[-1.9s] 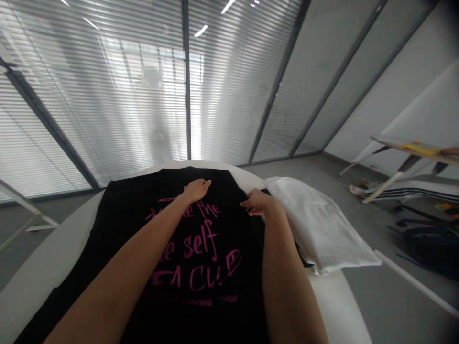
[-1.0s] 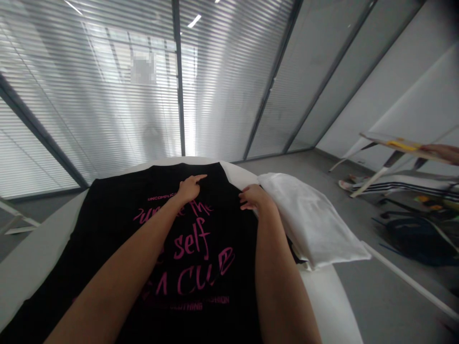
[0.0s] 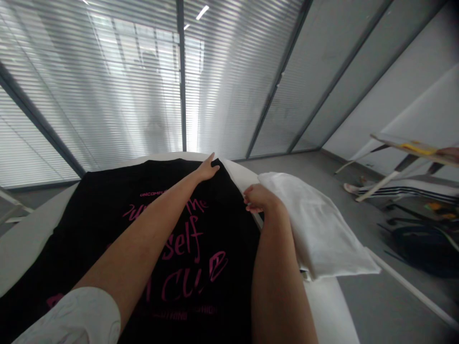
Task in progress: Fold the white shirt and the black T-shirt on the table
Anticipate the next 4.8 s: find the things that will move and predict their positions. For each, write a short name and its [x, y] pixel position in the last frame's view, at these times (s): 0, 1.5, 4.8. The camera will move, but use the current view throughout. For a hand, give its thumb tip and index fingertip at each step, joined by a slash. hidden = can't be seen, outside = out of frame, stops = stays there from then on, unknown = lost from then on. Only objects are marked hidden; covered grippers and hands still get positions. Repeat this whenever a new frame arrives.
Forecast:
left hand: [218, 166]/[214, 153] [211, 188]/[213, 178] [188, 189]/[193, 190]

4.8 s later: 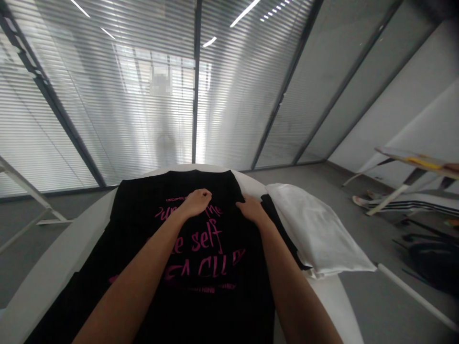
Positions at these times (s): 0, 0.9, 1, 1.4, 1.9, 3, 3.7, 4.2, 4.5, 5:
black T-shirt with pink lettering: [186, 244] [183, 246] [182, 246] [178, 249] [175, 249] [166, 251] [151, 254] [152, 255] [153, 257] [160, 255]
left hand: [209, 195]/[212, 196] [198, 193]/[198, 179] [196, 191]/[196, 177] [182, 187]/[182, 170] [174, 189]/[177, 169] [165, 189]/[168, 169] [127, 193]/[133, 175] [126, 202]/[124, 190] [129, 199]/[129, 193] [142, 196]/[144, 185]
right hand: [239, 201]/[237, 200] [212, 214]/[213, 214] [207, 215]/[209, 216] [198, 226]/[198, 218] [198, 237]/[191, 224] [178, 255]/[164, 235] outside/[92, 293] [187, 219]/[179, 210] [184, 224]/[181, 208] [194, 213]/[191, 202]

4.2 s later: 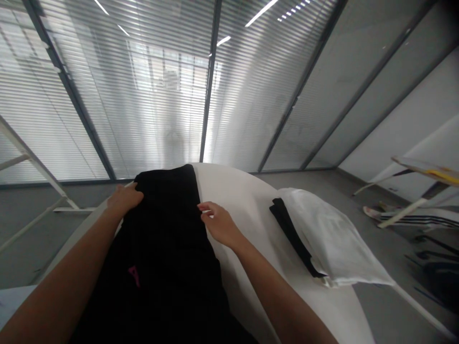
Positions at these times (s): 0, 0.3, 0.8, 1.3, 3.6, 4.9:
black T-shirt with pink lettering: [166, 250] [167, 252] [174, 250] [210, 242] [225, 238] [217, 230]
left hand: [141, 197]/[139, 185] [144, 194]/[144, 189] [157, 192]/[159, 182] [201, 201]/[197, 191] [210, 229]/[215, 223] [207, 204]/[208, 196]
right hand: [203, 218]/[195, 208] [198, 222]/[195, 207] [208, 212]/[205, 201] [250, 197]/[248, 194] [253, 203]/[252, 192] [239, 224]/[237, 198]

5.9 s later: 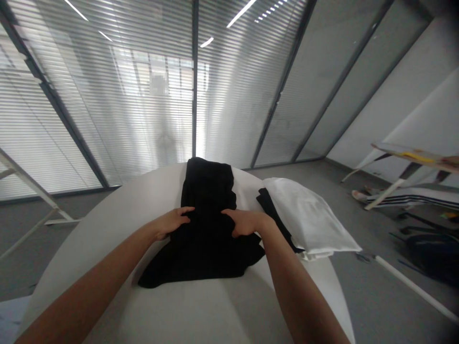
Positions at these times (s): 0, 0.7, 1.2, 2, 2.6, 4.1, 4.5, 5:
black T-shirt with pink lettering: [207, 218] [206, 221] [207, 220] [211, 224] [209, 226] [204, 226] stops
left hand: [192, 220]/[196, 209] [180, 232]/[178, 221] [182, 241]/[185, 228] [179, 246]/[183, 235] [210, 281]/[207, 263] [164, 231]/[163, 229] [164, 231]/[163, 229] [172, 240]/[168, 235]
right hand: [235, 237]/[220, 214] [227, 240]/[224, 228] [242, 241]/[237, 224] [253, 216]/[247, 215] [231, 252]/[225, 214] [236, 250]/[233, 227] [217, 258]/[216, 258] [220, 242]/[228, 224]

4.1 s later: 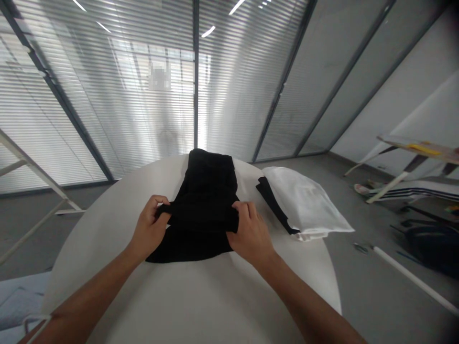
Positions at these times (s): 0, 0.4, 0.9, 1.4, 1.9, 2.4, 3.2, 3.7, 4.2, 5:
black T-shirt with pink lettering: [205, 205] [205, 205] [205, 206] [202, 205] [201, 205] [202, 207] [202, 216] stops
left hand: [169, 209]/[169, 207] [170, 209]/[169, 207] [177, 214]/[173, 211] [160, 201]/[159, 202] [172, 211]/[167, 207] [175, 216]/[169, 218] [160, 244]/[151, 257] unknown
right hand: [235, 227]/[232, 207] [217, 233]/[217, 234] [220, 221]/[228, 205] [229, 234]/[221, 224] [221, 236]/[214, 206] [228, 238]/[228, 221] [232, 271]/[224, 267] [221, 286]/[220, 259] [230, 288]/[228, 286] [236, 268]/[228, 228]

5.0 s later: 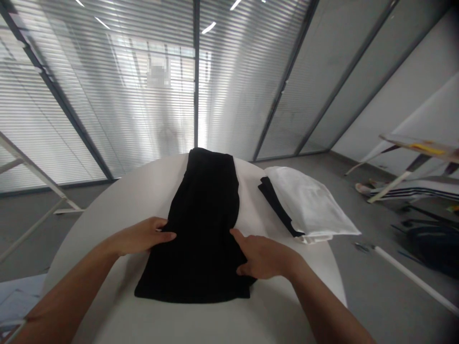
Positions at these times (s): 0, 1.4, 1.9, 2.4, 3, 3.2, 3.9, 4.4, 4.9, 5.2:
black T-shirt with pink lettering: [203, 222] [206, 237] [205, 239] [205, 244] [205, 246] [205, 248] [205, 251] [206, 255] [206, 249] [206, 246]
left hand: [177, 236]/[174, 242] [172, 235]/[156, 248] [174, 226]/[159, 240] [172, 221]/[163, 232] [175, 217]/[167, 226] [174, 227]/[161, 236] [176, 221]/[166, 229] [173, 217]/[161, 231] [188, 186]/[179, 192] [187, 186]/[179, 189]
right hand: [239, 273]/[229, 231] [242, 249]/[236, 244] [240, 237]/[236, 233] [242, 226]/[238, 222] [240, 219]/[238, 214] [243, 229]/[237, 227] [240, 223]/[237, 218] [240, 223]/[236, 222] [238, 187]/[239, 185] [237, 188]/[235, 186]

